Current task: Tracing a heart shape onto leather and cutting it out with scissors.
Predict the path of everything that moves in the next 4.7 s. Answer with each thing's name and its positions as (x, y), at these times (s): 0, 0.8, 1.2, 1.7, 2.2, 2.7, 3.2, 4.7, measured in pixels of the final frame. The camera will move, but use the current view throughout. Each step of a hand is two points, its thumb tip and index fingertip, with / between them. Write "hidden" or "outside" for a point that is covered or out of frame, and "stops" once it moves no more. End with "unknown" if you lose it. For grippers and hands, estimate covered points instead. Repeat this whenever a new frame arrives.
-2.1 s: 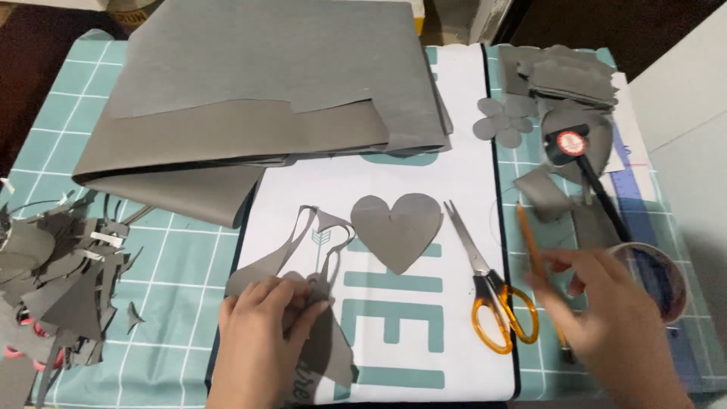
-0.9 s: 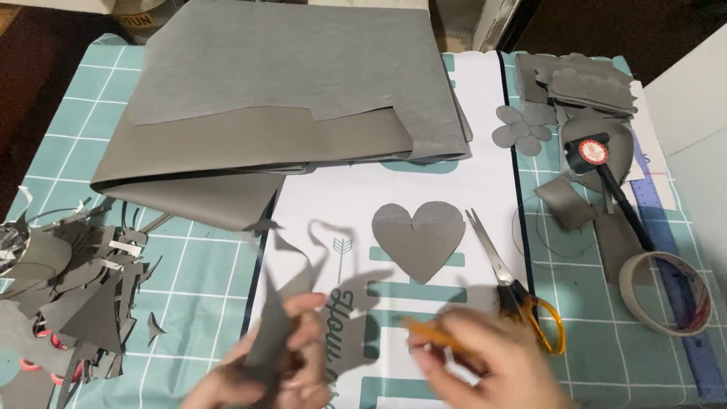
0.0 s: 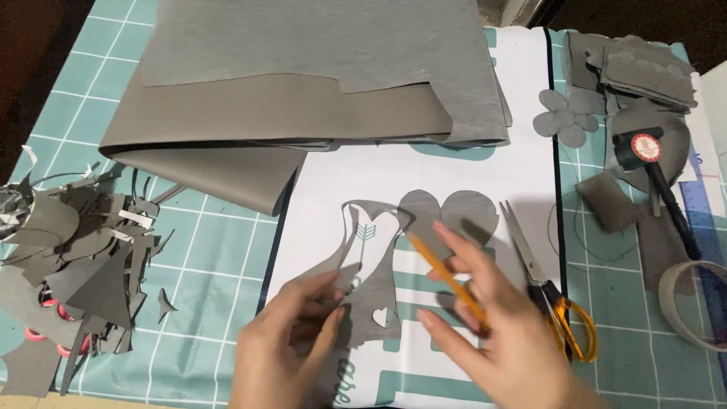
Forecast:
yellow pencil: (450, 282) (605, 289) (501, 289) (465, 293) (502, 314) (486, 287) (404, 333) (499, 277)
gray leather scrap with heart cutouts: (369, 295) (349, 284) stops
tiny gray heart template: hidden hidden hidden hidden hidden (476, 244) hidden (364, 291)
left hand: (337, 316)/(336, 278) (336, 356)/(339, 337) (332, 373)/(364, 326) (335, 366)/(365, 324) (342, 366)/(369, 329) (339, 358)/(372, 318) (345, 354)/(369, 327) (339, 353)/(360, 304)
right hand: (426, 319)/(436, 240) (554, 266)/(586, 263) (417, 245)/(406, 270) (343, 275)/(374, 286) (439, 239)/(461, 267) (464, 250)/(484, 250) (386, 313)/(392, 301) (396, 248)/(403, 265)

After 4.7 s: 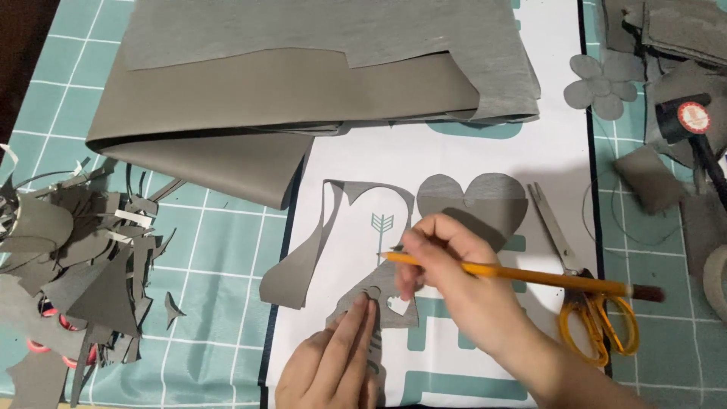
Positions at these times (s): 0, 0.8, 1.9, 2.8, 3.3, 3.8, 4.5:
yellow pencil: (523, 275) (503, 335) (504, 324) (503, 313) (513, 319) (521, 325) (507, 328)
left hand: (348, 360)/(368, 307) (347, 356)/(372, 304) (357, 350)/(374, 300) (358, 348)/(375, 299) (355, 346)/(375, 296) (354, 346)/(375, 294) (370, 316)/(370, 293)
right hand: (405, 245)/(414, 263) (403, 265)/(427, 297) (392, 269)/(419, 310) (391, 267)/(424, 308) (400, 265)/(435, 304) (408, 266)/(447, 300) (401, 261)/(428, 300)

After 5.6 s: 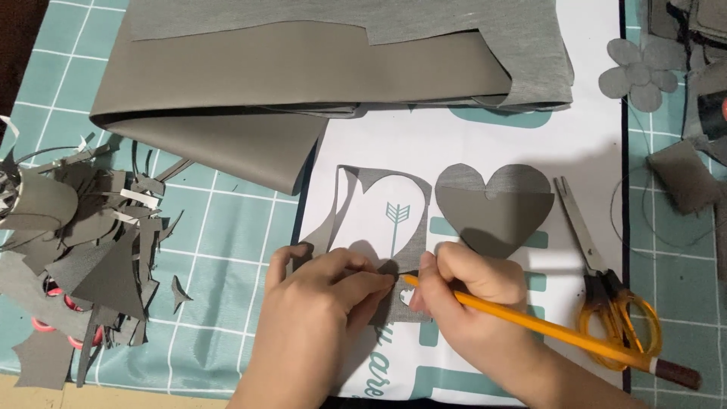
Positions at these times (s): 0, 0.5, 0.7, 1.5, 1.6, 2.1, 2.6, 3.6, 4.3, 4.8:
yellow pencil: (543, 328) (543, 332) (540, 331) (548, 330) (544, 334) (528, 269) (516, 244) (511, 261) (515, 258) (507, 258)
left hand: (375, 286)/(387, 281) (377, 285)/(385, 284) (375, 286)/(384, 285) (379, 290)/(387, 277) (379, 306)/(386, 284) (379, 329)/(382, 284) (368, 347)/(385, 278) (365, 344)/(385, 279) (368, 345)/(386, 278) (361, 347)/(384, 281)
right hand: (426, 257)/(440, 304) (420, 271)/(446, 313) (416, 272)/(443, 314) (428, 253)/(447, 283) (423, 256)/(439, 285) (395, 235)/(425, 285) (401, 237)/(443, 267) (392, 244)/(435, 270) (397, 240)/(443, 265) (391, 247)/(436, 271)

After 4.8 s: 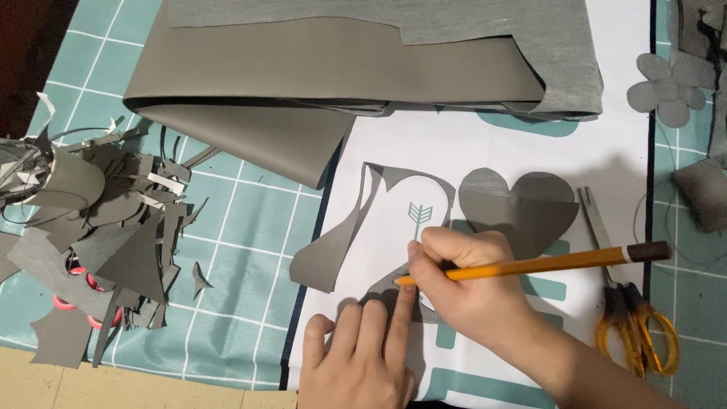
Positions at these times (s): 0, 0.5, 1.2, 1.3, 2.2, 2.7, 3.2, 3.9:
yellow pencil: (529, 266) (547, 269) (569, 316) (583, 313) (480, 395) (417, 373) (415, 371) (428, 379)
left hand: (376, 346)/(402, 281) (373, 344)/(404, 278) (399, 304)/(396, 298) (401, 294)/(382, 311) (383, 263)/(385, 281) (389, 258)/(399, 260) (390, 257)/(396, 271) (385, 260)/(395, 270)
right hand: (411, 247)/(456, 274) (428, 249)/(469, 269) (437, 241)/(456, 288) (450, 235)/(468, 285) (406, 355)/(435, 362) (403, 325)/(427, 358) (407, 322)/(417, 353) (415, 326)/(437, 368)

